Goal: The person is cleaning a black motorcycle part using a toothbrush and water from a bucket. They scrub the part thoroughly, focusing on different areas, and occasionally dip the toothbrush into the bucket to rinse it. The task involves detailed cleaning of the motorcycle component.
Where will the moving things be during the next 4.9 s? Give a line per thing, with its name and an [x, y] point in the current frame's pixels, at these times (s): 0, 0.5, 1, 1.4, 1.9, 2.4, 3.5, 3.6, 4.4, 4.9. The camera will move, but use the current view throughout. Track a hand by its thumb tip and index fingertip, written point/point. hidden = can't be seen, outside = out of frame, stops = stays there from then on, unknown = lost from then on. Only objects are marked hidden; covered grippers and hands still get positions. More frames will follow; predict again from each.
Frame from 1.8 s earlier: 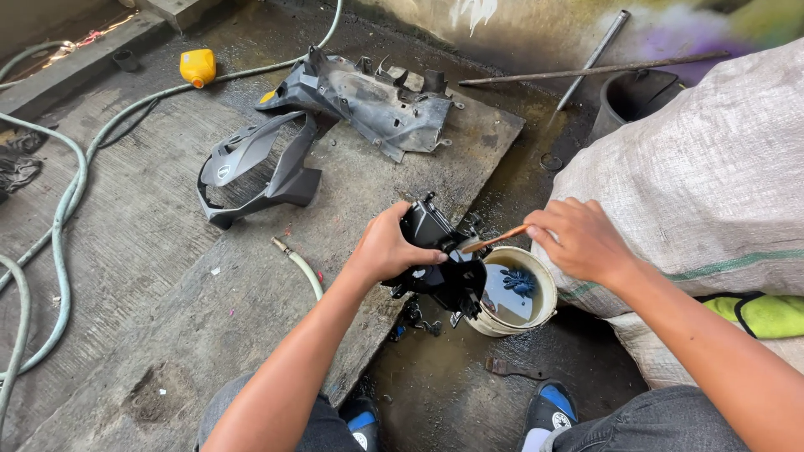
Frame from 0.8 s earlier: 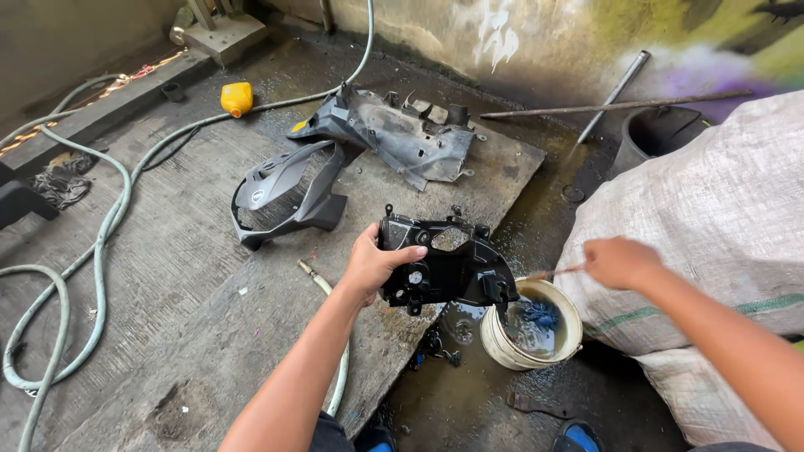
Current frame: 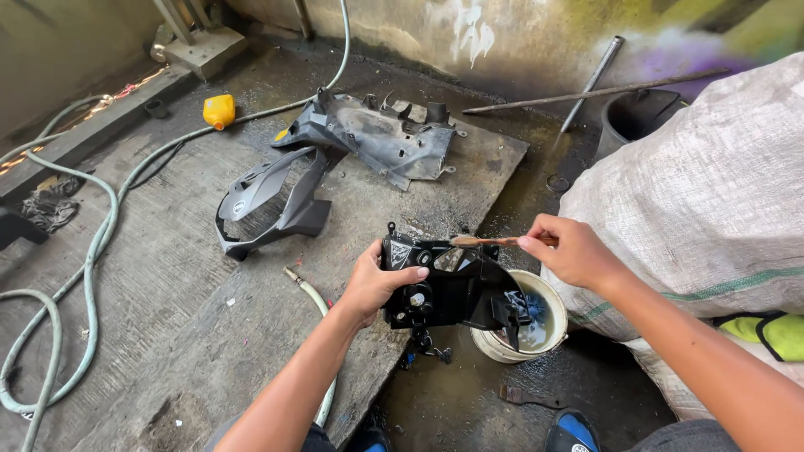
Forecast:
black plastic motorcycle housing: [450, 289] [463, 292] [458, 291] [458, 287] [459, 293] [461, 291] [465, 294] [466, 295] [445, 305] [451, 307]
orange toothbrush: [487, 241] [466, 241] [470, 266] [490, 266] [489, 274] [499, 273] [480, 268] [470, 277] [473, 288] [466, 298]
left hand: [425, 275]/[403, 256] [420, 260]/[409, 257] [416, 248]/[410, 259] [413, 247]/[406, 256] [415, 250]/[409, 258] [414, 250]/[409, 260] [412, 249]/[418, 265] [414, 251]/[420, 267] [417, 270]/[432, 276] [430, 271]/[442, 280]
right hand: [528, 247]/[530, 247] [505, 238]/[512, 234] [504, 255]/[513, 252] [524, 253]/[533, 251] [519, 256]/[530, 254] [528, 258]/[538, 255] [511, 262]/[517, 255] [498, 271]/[503, 269] [500, 271]/[510, 267] [489, 277]/[500, 275]

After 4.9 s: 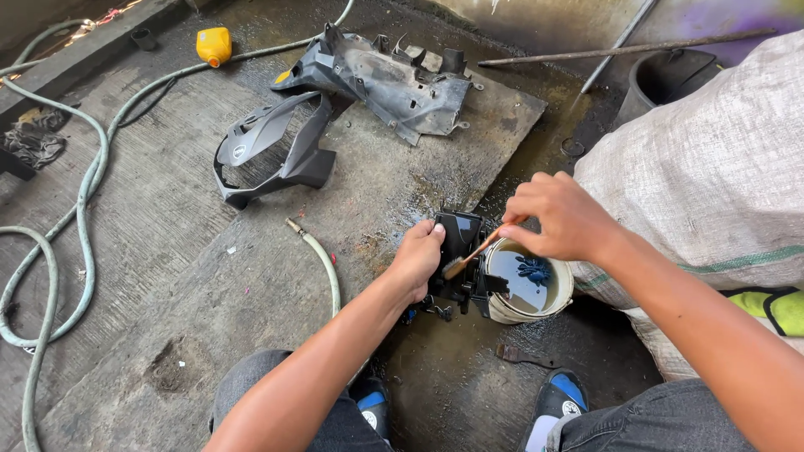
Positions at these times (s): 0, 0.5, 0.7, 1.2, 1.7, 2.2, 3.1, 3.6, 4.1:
black plastic motorcycle housing: [459, 260] [449, 242] [455, 245] [455, 235] [433, 227] [451, 231] [438, 249] [407, 271] [411, 279]
orange toothbrush: [477, 251] [488, 250] [485, 251] [495, 256] [498, 253] [474, 267] [505, 210] [459, 240] [451, 247]
left hand: [440, 222]/[451, 232] [441, 227]/[438, 225] [445, 229]/[445, 225] [438, 218]/[441, 213] [395, 197]/[409, 196] [407, 201]/[423, 208] [366, 210]/[384, 215] [391, 271]/[352, 228] [391, 304]/[391, 250]
right hand: [504, 231]/[515, 229] [525, 239]/[539, 249] [517, 232]/[528, 241] [529, 240]/[537, 243] [533, 238]/[541, 236] [500, 243]/[513, 245] [500, 261]/[501, 238] [446, 272]/[456, 264] [440, 279]/[451, 282]

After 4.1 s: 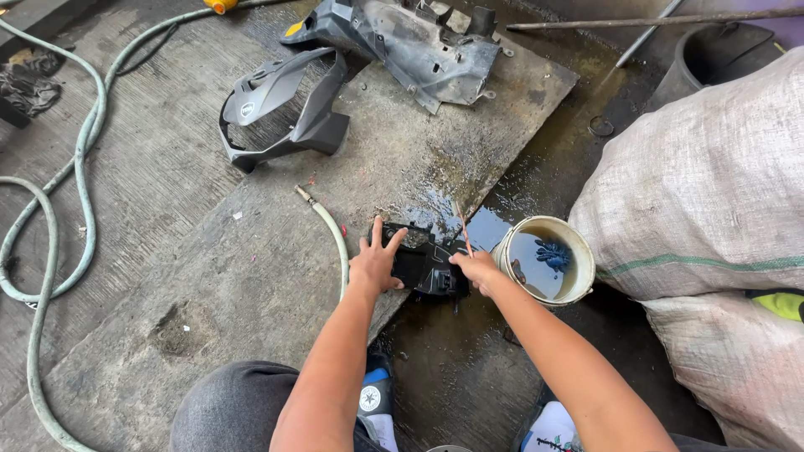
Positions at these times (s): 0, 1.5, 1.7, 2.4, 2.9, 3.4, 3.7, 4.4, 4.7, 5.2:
orange toothbrush: [464, 229] [477, 279] [454, 280] [467, 284] [449, 290] [441, 280] [443, 287] [482, 296] [461, 271] [466, 268]
right hand: [450, 261]/[461, 265] [504, 284]/[505, 282] [481, 282]/[483, 287] [493, 288]/[494, 295] [461, 312]/[467, 321] [445, 301]/[441, 316] [450, 311]/[446, 325] [499, 316]/[490, 326] [475, 291]/[463, 302] [478, 290]/[468, 303]

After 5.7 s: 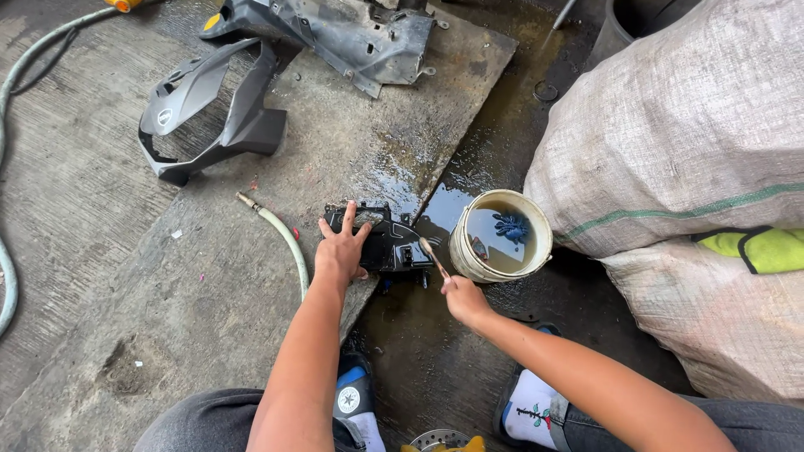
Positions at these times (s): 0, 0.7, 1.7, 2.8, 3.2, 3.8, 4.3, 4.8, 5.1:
black plastic motorcycle housing: [381, 241] [383, 242] [386, 241] [452, 225] [452, 229] [439, 232] [429, 231] [429, 225] [429, 233]
orange toothbrush: [436, 260] [436, 275] [498, 270] [520, 149] [506, 147] [504, 148] [515, 159] [529, 173] [494, 192]
left hand: [363, 277]/[366, 225] [363, 278]/[368, 226] [361, 250]/[372, 226] [407, 243]/[406, 184] [415, 216]/[413, 201] [409, 189]/[411, 204] [421, 193]/[414, 201] [416, 183]/[403, 192] [420, 183]/[408, 195]
right hand: [447, 281]/[440, 295] [453, 283]/[464, 300] [509, 277]/[520, 288] [500, 212]/[520, 192] [486, 217]/[508, 193] [506, 176]/[503, 188] [505, 252]/[510, 246] [578, 181]/[571, 176] [539, 190]/[529, 186]

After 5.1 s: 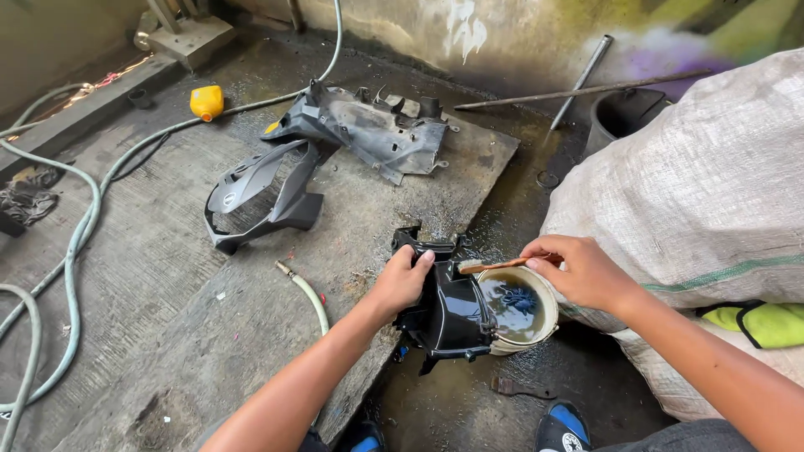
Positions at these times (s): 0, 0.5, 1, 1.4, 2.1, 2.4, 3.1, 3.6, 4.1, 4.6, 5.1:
black plastic motorcycle housing: [442, 301] [436, 296] [422, 284] [416, 279] [432, 283] [439, 281] [432, 277] [435, 277] [430, 269] stops
orange toothbrush: [495, 265] [482, 273] [479, 267] [476, 257] [483, 263] [481, 269] [493, 278] [490, 259] [493, 255] [494, 259] [492, 246]
left hand: [435, 257]/[426, 268] [431, 256]/[423, 266] [427, 252]/[419, 261] [419, 246]/[412, 256] [428, 245]/[421, 256] [431, 242]/[425, 252] [420, 235]/[421, 245] [424, 238]/[425, 249] [415, 230]/[416, 243] stops
right hand: [533, 264]/[525, 260] [518, 270]/[511, 270] [519, 267]/[512, 268] [514, 261]/[508, 262] [522, 263]/[514, 263] [520, 265]/[511, 269] [527, 265]/[519, 269] [528, 253]/[519, 256] [528, 249]/[520, 250] [529, 251]/[521, 254] [525, 242]/[517, 242]

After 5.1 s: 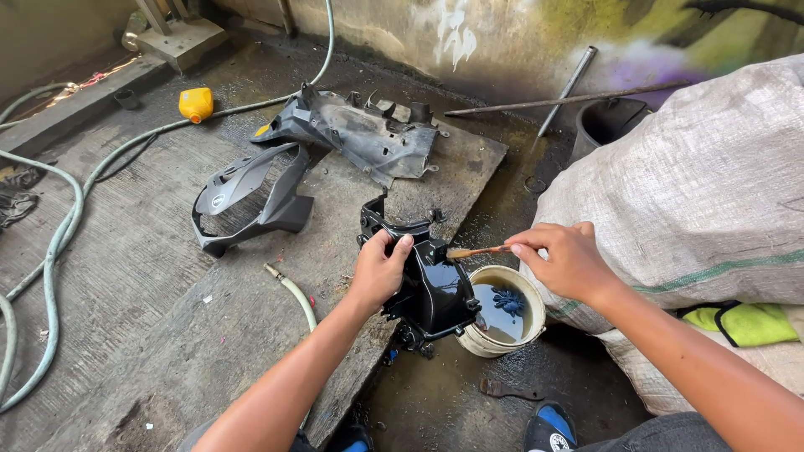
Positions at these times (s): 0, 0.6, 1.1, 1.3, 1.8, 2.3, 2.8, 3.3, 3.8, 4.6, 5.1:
black plastic motorcycle housing: [421, 272] [414, 270] [414, 269] [419, 270] [417, 272] [424, 278] [420, 256] [426, 271] [429, 279] stops
orange toothbrush: [482, 251] [488, 271] [489, 279] [481, 288] [488, 283] [484, 274] [496, 248] [495, 266] [487, 278] [490, 273] [496, 264]
left hand: [411, 237]/[409, 249] [400, 233]/[400, 245] [396, 230]/[399, 243] [406, 234]/[407, 245] [403, 235]/[405, 247] [414, 241]/[416, 252] [419, 245]/[410, 248] [424, 256]/[419, 255] [427, 262]/[423, 263] stops
right hand: [515, 247]/[507, 247] [521, 263]/[513, 265] [522, 266]/[517, 270] [508, 271]/[503, 278] [520, 270]/[512, 272] [515, 261]/[506, 263] [533, 256]/[524, 254] [530, 262]/[520, 262] [512, 277]/[502, 281] [524, 265]/[513, 273] [534, 258]/[523, 263]

